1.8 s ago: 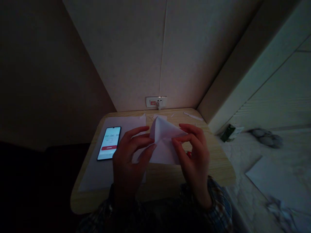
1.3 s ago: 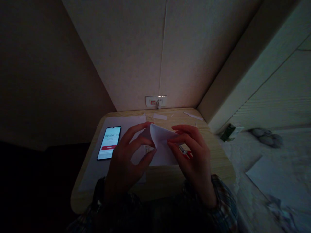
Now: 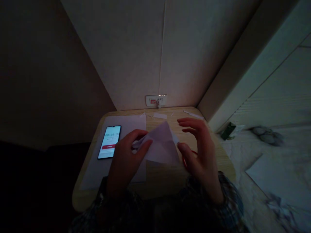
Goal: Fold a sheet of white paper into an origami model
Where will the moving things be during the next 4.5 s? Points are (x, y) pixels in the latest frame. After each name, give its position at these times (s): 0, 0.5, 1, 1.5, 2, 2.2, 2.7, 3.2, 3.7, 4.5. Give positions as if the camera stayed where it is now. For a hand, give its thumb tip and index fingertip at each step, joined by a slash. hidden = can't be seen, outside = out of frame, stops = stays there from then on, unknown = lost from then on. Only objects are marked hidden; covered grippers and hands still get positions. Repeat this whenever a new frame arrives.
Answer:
white origami paper: (161, 144) (164, 138) (167, 134) (165, 138) (162, 138) (155, 129) (159, 127) (162, 132) (167, 142) (166, 141)
left hand: (151, 138)/(150, 138) (159, 139)/(154, 131) (160, 143)/(164, 140) (161, 144)/(166, 141) (157, 141)/(160, 142) (150, 133)/(151, 132) (155, 134)/(157, 131) (151, 138)/(150, 130) (166, 156)/(164, 129) (160, 154)/(164, 129)
right hand: (174, 140)/(177, 125) (182, 157)/(165, 138) (168, 147)/(158, 144) (164, 145)/(157, 146) (159, 147)/(160, 132) (163, 149)/(169, 126) (166, 138)/(169, 139) (168, 137)/(168, 129) (171, 139)/(173, 138) (171, 139)/(171, 142)

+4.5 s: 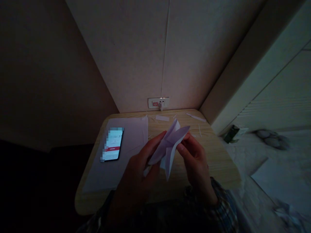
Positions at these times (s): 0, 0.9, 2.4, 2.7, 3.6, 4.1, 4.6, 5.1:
white origami paper: (170, 144) (167, 147) (165, 155) (164, 156) (167, 153) (168, 153) (168, 156) (168, 158)
left hand: (164, 158)/(168, 133) (162, 150)/(172, 144) (163, 154)/(170, 154) (162, 153)/(168, 155) (164, 152)/(168, 155) (161, 151)/(164, 154) (162, 151)/(165, 153) (163, 152)/(162, 158)
right hand: (175, 143)/(175, 145) (169, 147)/(174, 149) (168, 154)/(166, 156) (171, 154)/(165, 155) (170, 153)/(166, 153) (175, 148)/(179, 145) (176, 142)/(176, 145) (173, 140)/(177, 150)

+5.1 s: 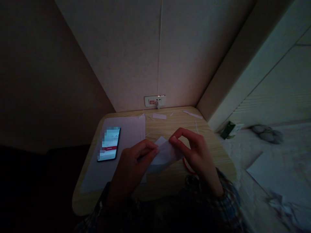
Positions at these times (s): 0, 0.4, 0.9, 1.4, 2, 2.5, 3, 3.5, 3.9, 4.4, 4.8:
white origami paper: (164, 155) (158, 137) (159, 130) (159, 134) (163, 136) (166, 139) (168, 143) (159, 129) (153, 129) (149, 121) (157, 124)
left hand: (159, 149)/(158, 155) (147, 135)/(145, 139) (151, 135)/(148, 140) (151, 141)/(154, 141) (157, 142)/(155, 151) (162, 145)/(164, 148) (167, 149)/(168, 152) (152, 137)/(152, 142) (155, 141)/(154, 141) (152, 138)/(149, 143) (144, 134)/(142, 141)
right hand: (168, 137)/(173, 146) (177, 135)/(176, 136) (165, 138)/(167, 140) (168, 137)/(168, 143) (168, 135)/(171, 145) (166, 132)/(170, 143) (167, 130)/(169, 139) (167, 131)/(168, 139) (164, 134)/(167, 141) (166, 139)/(170, 132) (172, 135)/(176, 143)

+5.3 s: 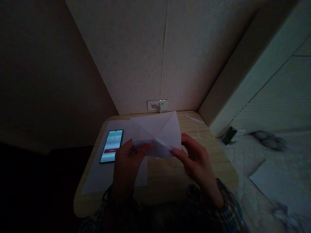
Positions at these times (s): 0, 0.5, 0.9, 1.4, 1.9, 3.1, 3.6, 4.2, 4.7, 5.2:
white origami paper: (157, 134) (164, 128) (153, 131) (156, 135) (155, 137) (162, 139) (169, 148) (165, 150) (174, 178) (171, 180)
left hand: (152, 143)/(149, 141) (157, 140)/(155, 130) (152, 138)/(153, 136) (156, 142)/(151, 140) (156, 142)/(155, 139) (157, 146)/(151, 140) (158, 150)/(162, 140) (151, 153)/(163, 143) (168, 155)/(163, 151) (164, 151)/(165, 152)
right hand: (170, 149)/(171, 147) (161, 149)/(158, 141) (168, 143)/(167, 131) (176, 138)/(174, 141) (164, 149)/(162, 142) (165, 141)/(168, 145) (166, 143)/(170, 147) (174, 141)/(176, 145) (174, 148)/(174, 152) (168, 150)/(169, 155)

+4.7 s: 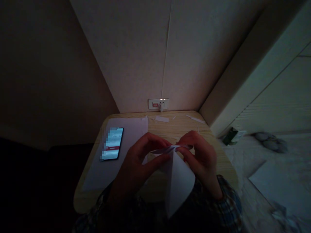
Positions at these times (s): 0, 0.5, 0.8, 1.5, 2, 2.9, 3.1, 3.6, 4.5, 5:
white origami paper: (177, 176) (173, 178) (162, 173) (169, 182) (164, 181) (170, 153) (171, 154) (167, 154) (176, 163) (165, 173)
left hand: (170, 153)/(165, 149) (167, 150)/(168, 150) (163, 148)/(167, 151) (162, 154)/(164, 160) (162, 154)/(165, 161) (163, 154)/(163, 146) (164, 157)/(168, 154) (166, 151)/(159, 143) (156, 154)/(163, 148) (165, 154)/(165, 158)
right hand: (176, 147)/(176, 150) (171, 148)/(172, 154) (168, 151)/(170, 156) (166, 155)/(167, 161) (165, 156)/(167, 163) (166, 142)/(171, 145) (168, 138)/(172, 143) (165, 141)/(170, 146) (175, 141)/(176, 146) (164, 151)/(165, 156)

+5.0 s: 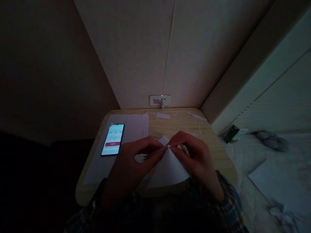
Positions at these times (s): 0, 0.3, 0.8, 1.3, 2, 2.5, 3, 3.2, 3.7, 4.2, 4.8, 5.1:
white origami paper: (167, 169) (167, 176) (166, 177) (162, 158) (169, 155) (172, 163) (173, 163) (171, 160) (167, 153) (162, 153) (166, 150) (167, 148)
left hand: (167, 150)/(167, 155) (164, 151)/(164, 154) (162, 153)/(164, 158) (158, 142)/(155, 144) (161, 141)/(160, 142) (164, 147)/(161, 144) (159, 150)/(167, 153) (156, 148)/(167, 153) (160, 147)/(159, 140) (162, 143)/(161, 141) (160, 145)/(165, 144) (160, 144)/(164, 139)
right hand: (166, 147)/(168, 152) (168, 150)/(164, 155) (166, 152)/(169, 158) (196, 169)/(174, 139) (174, 146)/(175, 140) (177, 148)/(178, 145) (181, 144)/(179, 144) (183, 141)/(178, 143) (184, 139)/(176, 139) (167, 144)/(171, 146) (169, 138)/(169, 142) (172, 135)/(172, 141)

